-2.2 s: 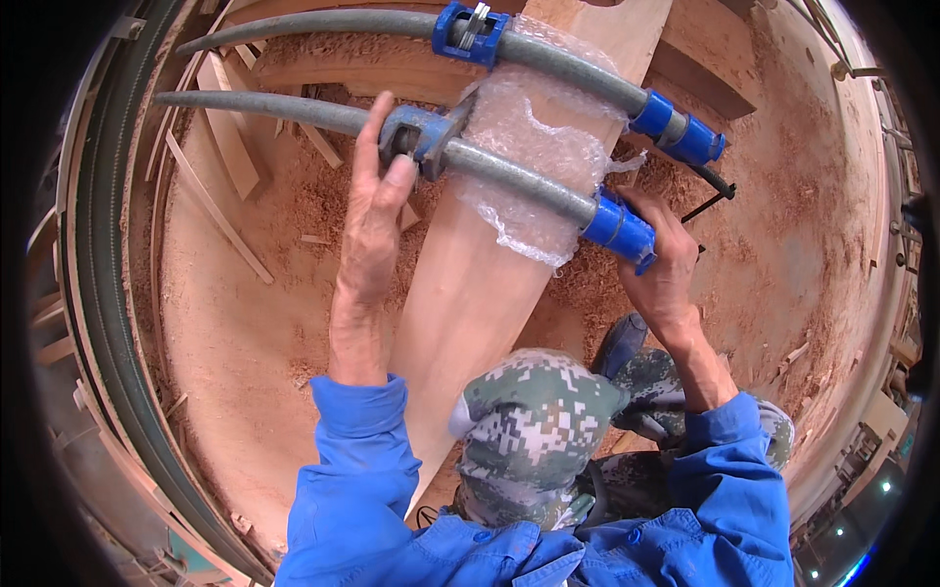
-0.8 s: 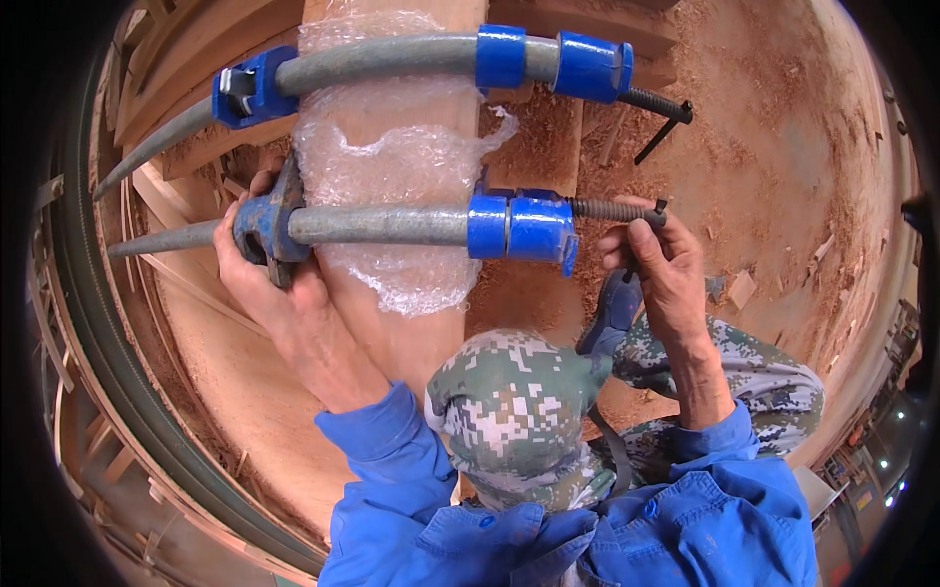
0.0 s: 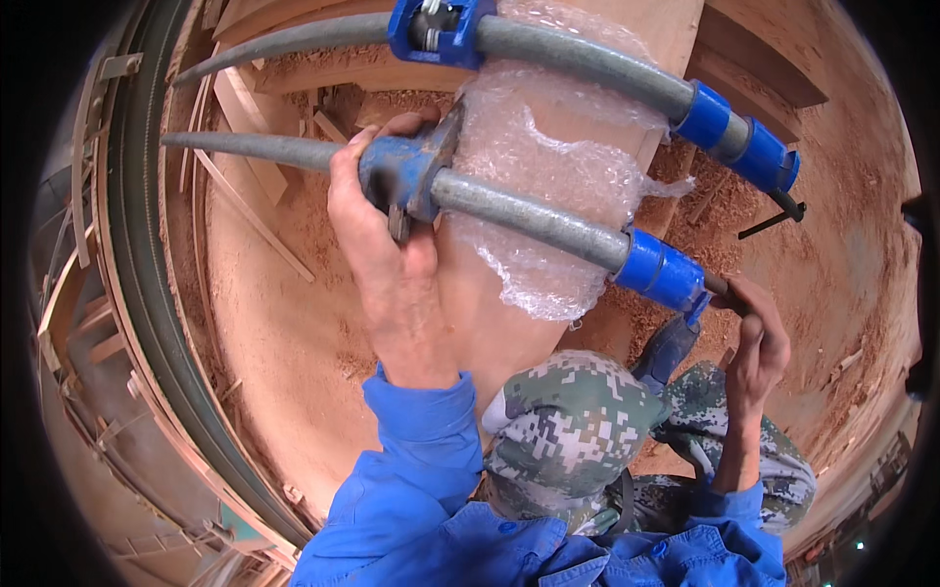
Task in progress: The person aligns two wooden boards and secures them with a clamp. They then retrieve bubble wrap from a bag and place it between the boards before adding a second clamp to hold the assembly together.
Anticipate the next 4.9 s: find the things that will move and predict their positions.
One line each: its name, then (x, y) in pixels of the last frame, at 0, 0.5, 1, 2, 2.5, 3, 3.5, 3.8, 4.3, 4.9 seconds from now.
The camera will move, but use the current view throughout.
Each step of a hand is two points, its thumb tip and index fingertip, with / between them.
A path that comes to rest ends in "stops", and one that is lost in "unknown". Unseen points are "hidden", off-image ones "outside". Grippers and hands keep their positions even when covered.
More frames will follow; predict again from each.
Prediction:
pipe clamp with blue jaws: (499, 205) (499, 211) (506, 208) (517, 205) (518, 202) (517, 208) (519, 203) (522, 204) (516, 202) (502, 222)
left hand: (349, 138)/(400, 118) (355, 140)/(402, 122) (357, 142)/(408, 123) (366, 138)/(411, 124) (370, 134)/(428, 118) (365, 140)/(420, 120) (368, 138)/(424, 120) (365, 137)/(420, 121) (362, 131)/(411, 109) (336, 150)/(373, 125)
right hand: (754, 318)/(734, 283) (736, 282)/(726, 266) (736, 320)/(719, 300) (732, 266)/(707, 296) (744, 297)/(703, 325) (682, 391)/(723, 317) (803, 261)/(751, 279) (773, 232)/(741, 284) (734, 293)/(753, 255) (720, 317)/(726, 250)

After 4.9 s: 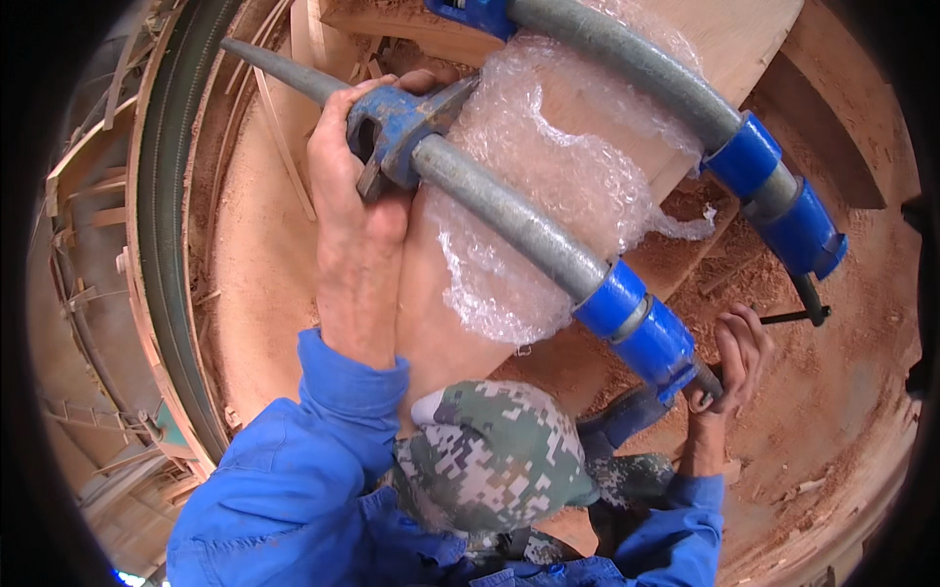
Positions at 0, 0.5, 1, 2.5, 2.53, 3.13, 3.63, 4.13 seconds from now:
pipe clamp with blue jaws: (488, 201) (438, 178) (730, 106) (439, 172) (435, 175) (387, 168) (408, 188) (414, 167)
left hand: (357, 85)/(400, 73) (398, 197)/(429, 207) (461, 264)/(457, 247) (461, 248)/(441, 227) (462, 247)/(443, 226) (434, 325)/(401, 254) (436, 328)/(398, 256) (451, 367)/(464, 311)
right hand: (692, 389)/(723, 322) (720, 403)/(728, 353) (750, 447)/(750, 431) (736, 402)/(711, 348) (734, 404)/(711, 348) (738, 407)/(689, 389) (737, 389)/(689, 386) (721, 396)/(676, 364)

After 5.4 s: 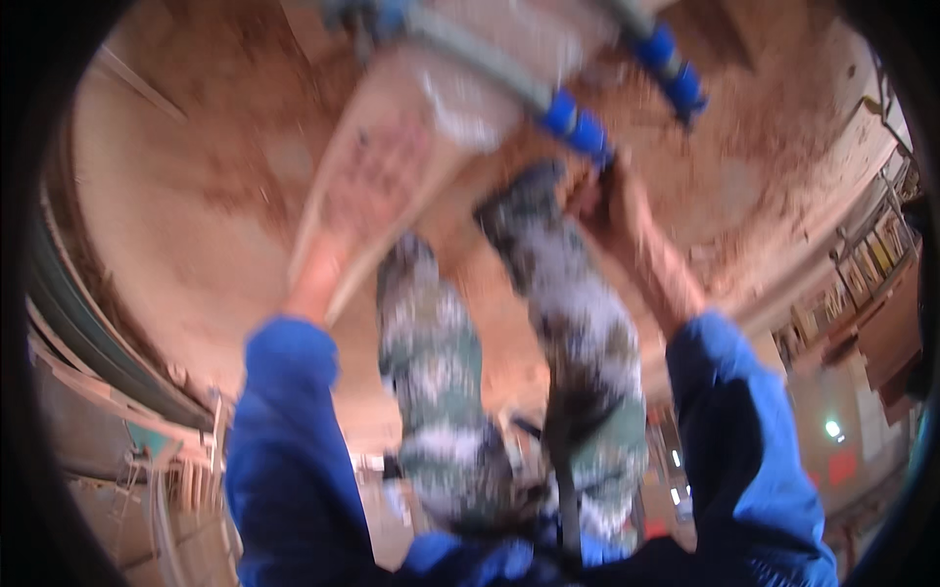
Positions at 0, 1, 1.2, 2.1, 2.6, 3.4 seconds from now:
pipe clamp with blue jaws: (463, 48) (612, 132) stops
left hand: (402, 174)/(417, 131) (425, 304)/(415, 294) (322, 467)/(342, 419) outside (646, 562)/(648, 548) outside/(656, 576)
right hand: (624, 145)/(591, 174) (545, 431)/(534, 419) (594, 488)/(576, 459) (685, 536)/(668, 539) outside (553, 426)/(545, 419)

